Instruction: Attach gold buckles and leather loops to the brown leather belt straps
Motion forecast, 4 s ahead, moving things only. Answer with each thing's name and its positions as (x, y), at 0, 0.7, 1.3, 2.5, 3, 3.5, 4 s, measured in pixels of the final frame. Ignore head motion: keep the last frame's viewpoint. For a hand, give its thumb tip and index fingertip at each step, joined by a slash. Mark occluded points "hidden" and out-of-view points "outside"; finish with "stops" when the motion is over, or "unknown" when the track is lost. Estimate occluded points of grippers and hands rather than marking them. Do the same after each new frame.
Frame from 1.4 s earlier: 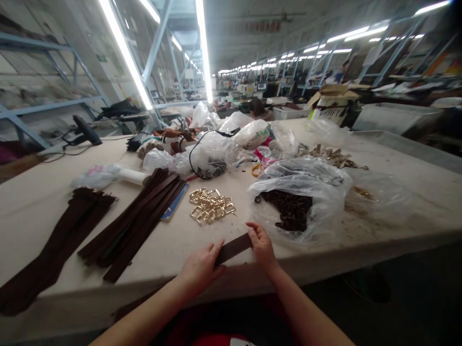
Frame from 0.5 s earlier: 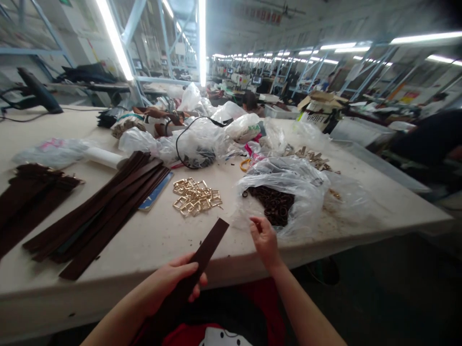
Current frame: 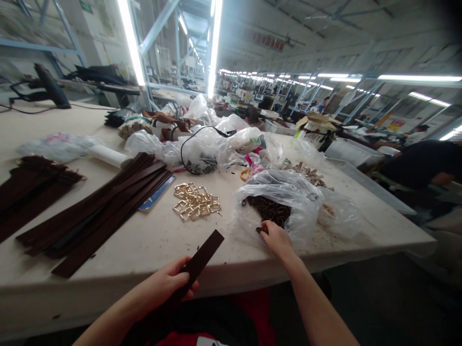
brown leather belt strap: (183, 281) (198, 262) (199, 268) (185, 268) (148, 277) (152, 286) (157, 287)
gold buckle: hidden hidden hidden hidden (193, 217) (199, 233) (200, 234)
brown leather loop: (260, 230) (225, 243) (216, 243) (194, 257) hidden hidden hidden
left hand: (196, 275)/(199, 270) (200, 266)/(200, 274) (208, 264)/(206, 278) (195, 258)/(199, 245) (166, 244)/(168, 251) (173, 247)/(174, 254) (172, 257)/(174, 261)
right hand: (263, 231)/(261, 227) (231, 235)/(228, 230) (221, 244)/(221, 233) (198, 250)/(196, 246) (195, 219)/(194, 219) (199, 235)/(203, 227) (201, 236)/(199, 235)

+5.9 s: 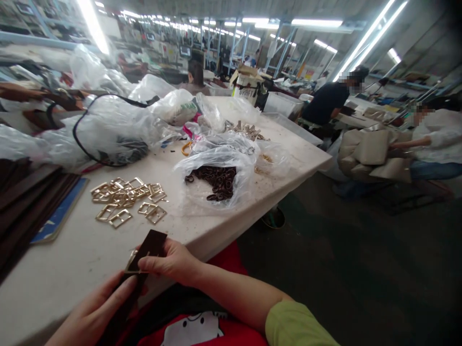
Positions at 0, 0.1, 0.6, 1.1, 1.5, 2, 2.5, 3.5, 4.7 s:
brown leather belt strap: (130, 293) (127, 299) (105, 335) (101, 331) (101, 339) (105, 343) outside (122, 300) (100, 314)
gold buckle: (134, 262) (137, 264) (126, 282) (122, 285) (120, 290) (123, 292) (120, 305) (127, 279) (105, 280)
left hand: (137, 279)/(148, 272) (139, 281)/(148, 275) (131, 286)/(138, 292) (127, 292)/(134, 298) (125, 298)/(135, 303) (126, 299)/(136, 303) (127, 303)/(134, 312) (139, 277)/(135, 272) (118, 275)/(118, 272)
right hand: (138, 265)/(137, 252) (141, 260)/(141, 251) (134, 278)/(135, 272) (130, 283)/(132, 273) (129, 289)/(131, 281) (132, 290)/(133, 280) (138, 297)/(131, 294) (133, 292)/(116, 295) (185, 199)/(188, 197)

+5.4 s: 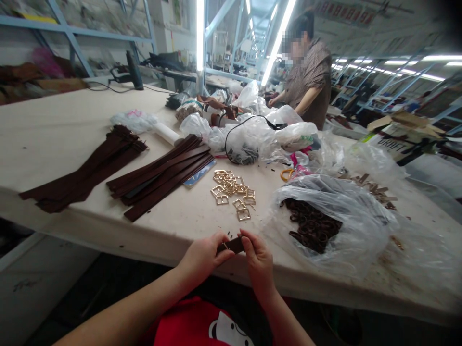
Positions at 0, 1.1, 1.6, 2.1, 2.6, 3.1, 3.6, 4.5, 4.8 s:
brown leather belt strap: (222, 250) (220, 252) (215, 258) (206, 283) (200, 284) (196, 283) (195, 232) (192, 215) (193, 215)
brown leather belt strap: hidden hidden hidden hidden hidden hidden hidden (158, 163) (192, 199)
gold buckle: (225, 245) (229, 239) (242, 242) (243, 244) (253, 250) (246, 256) (251, 234) (248, 229) (248, 230)
brown leather loop: hidden hidden hidden hidden (229, 263) (227, 265) (232, 235) (234, 226) (234, 226)
brown leather loop: (240, 240) (236, 251) (240, 253) (237, 255) (238, 260) (234, 263) (239, 235) (240, 228) (240, 227)
left hand: (233, 253)/(228, 246) (228, 251)/(234, 235) (227, 262)/(223, 262) (234, 261)/(236, 261) (231, 271)/(235, 266) (231, 271)/(236, 269) (197, 229)/(195, 224) (165, 165)/(166, 164) (182, 202)/(190, 195)
right hand: (243, 238)/(239, 233) (240, 242)/(233, 243) (241, 245)/(236, 249) (244, 245)/(229, 243) (241, 249)/(237, 249) (237, 255)/(229, 255) (244, 228)/(243, 231) (249, 225)/(246, 220) (254, 229)/(244, 228)

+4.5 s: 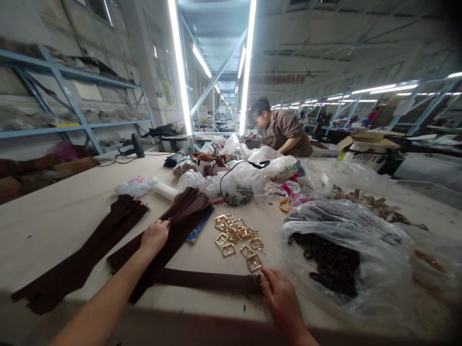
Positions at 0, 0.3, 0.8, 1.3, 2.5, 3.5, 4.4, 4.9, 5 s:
brown leather belt strap: (163, 225) (200, 260) (235, 327) (224, 338) outside (212, 331) (224, 292) (226, 309) (227, 313)
gold buckle: hidden hidden hidden hidden (254, 267) (248, 254) (250, 266) (252, 276) (249, 280)
brown leather loop: hidden hidden hidden (305, 244) (256, 302) hidden hidden hidden hidden
left hand: (170, 225)/(171, 224) (189, 266)/(197, 256) (251, 319)/(250, 321) (251, 310)/(249, 312) (247, 323)/(254, 332) (232, 293)/(232, 304) (245, 303)/(239, 291) unknown
right hand: (265, 278)/(261, 271) (271, 285)/(260, 284) (268, 295)/(261, 303) (306, 251)/(307, 256) (257, 298)/(251, 293) (258, 266)/(253, 268) unknown

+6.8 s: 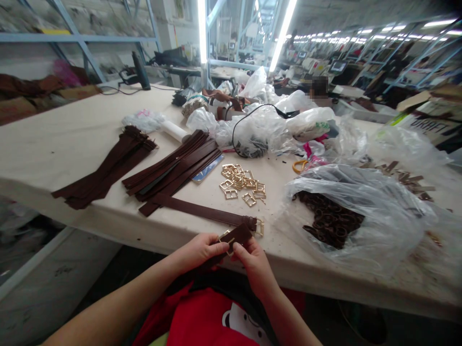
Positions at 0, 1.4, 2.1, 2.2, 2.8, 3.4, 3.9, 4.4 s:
brown leather belt strap: (209, 263) (212, 270) (220, 254) (221, 252) (218, 248) (226, 244) (226, 248) (225, 250)
gold buckle: (227, 240) (222, 251) (228, 236) (229, 240) (229, 241) (238, 232) (234, 235) (234, 231)
brown leather loop: hidden hidden hidden hidden (293, 197) (274, 215) (249, 228) (242, 231)
left hand: (232, 244)/(228, 254) (229, 256)/(226, 260) (235, 246)/(230, 231) (236, 247)/(237, 231) (234, 243)/(233, 243) (243, 235)/(242, 230) (239, 240)/(241, 236) (238, 239)/(238, 226)
right hand: (233, 243)/(231, 236) (231, 252)/(233, 245) (239, 251)/(229, 241) (240, 249)/(230, 245) (293, 200)/(293, 202) (281, 215)/(278, 216) (252, 227)/(249, 223) (244, 230)/(241, 224)

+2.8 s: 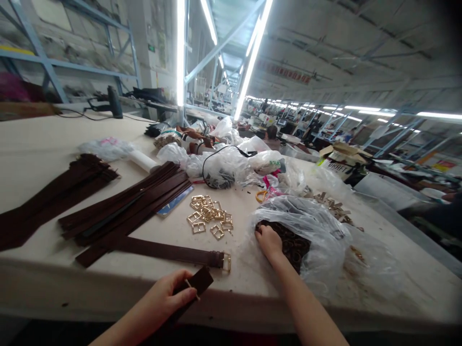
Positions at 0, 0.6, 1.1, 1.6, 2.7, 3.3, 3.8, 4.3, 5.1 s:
brown leather belt strap: (179, 300) (188, 292) (188, 299) (187, 301) (181, 309) (170, 345) (164, 339) (158, 345) outside
gold buckle: (192, 288) (203, 274) (198, 279) (199, 274) (211, 284) (220, 292) (222, 290) (219, 292) (221, 305)
brown leather loop: hidden hidden hidden hidden hidden hidden (200, 309) (198, 312) (198, 319)
brown leather loop: (258, 228) (239, 250) (215, 268) (207, 272) (205, 294) (206, 302) (207, 303) (205, 305) (204, 314)
left hand: (198, 290)/(197, 290) (207, 277)/(207, 271) (203, 285)/(206, 279) (202, 284)/(204, 267) (197, 318)/(198, 317) (204, 317)/(213, 306) (202, 307)/(202, 312) (196, 313)/(198, 314) (196, 324)/(195, 328)
right hand: (258, 231)/(258, 233) (244, 250)/(243, 251) (218, 267)/(216, 262) (209, 272)/(207, 264) (208, 288)/(209, 295) (209, 291)/(197, 292) (209, 293)/(206, 292) (208, 293)/(208, 292) (207, 303)/(206, 296)

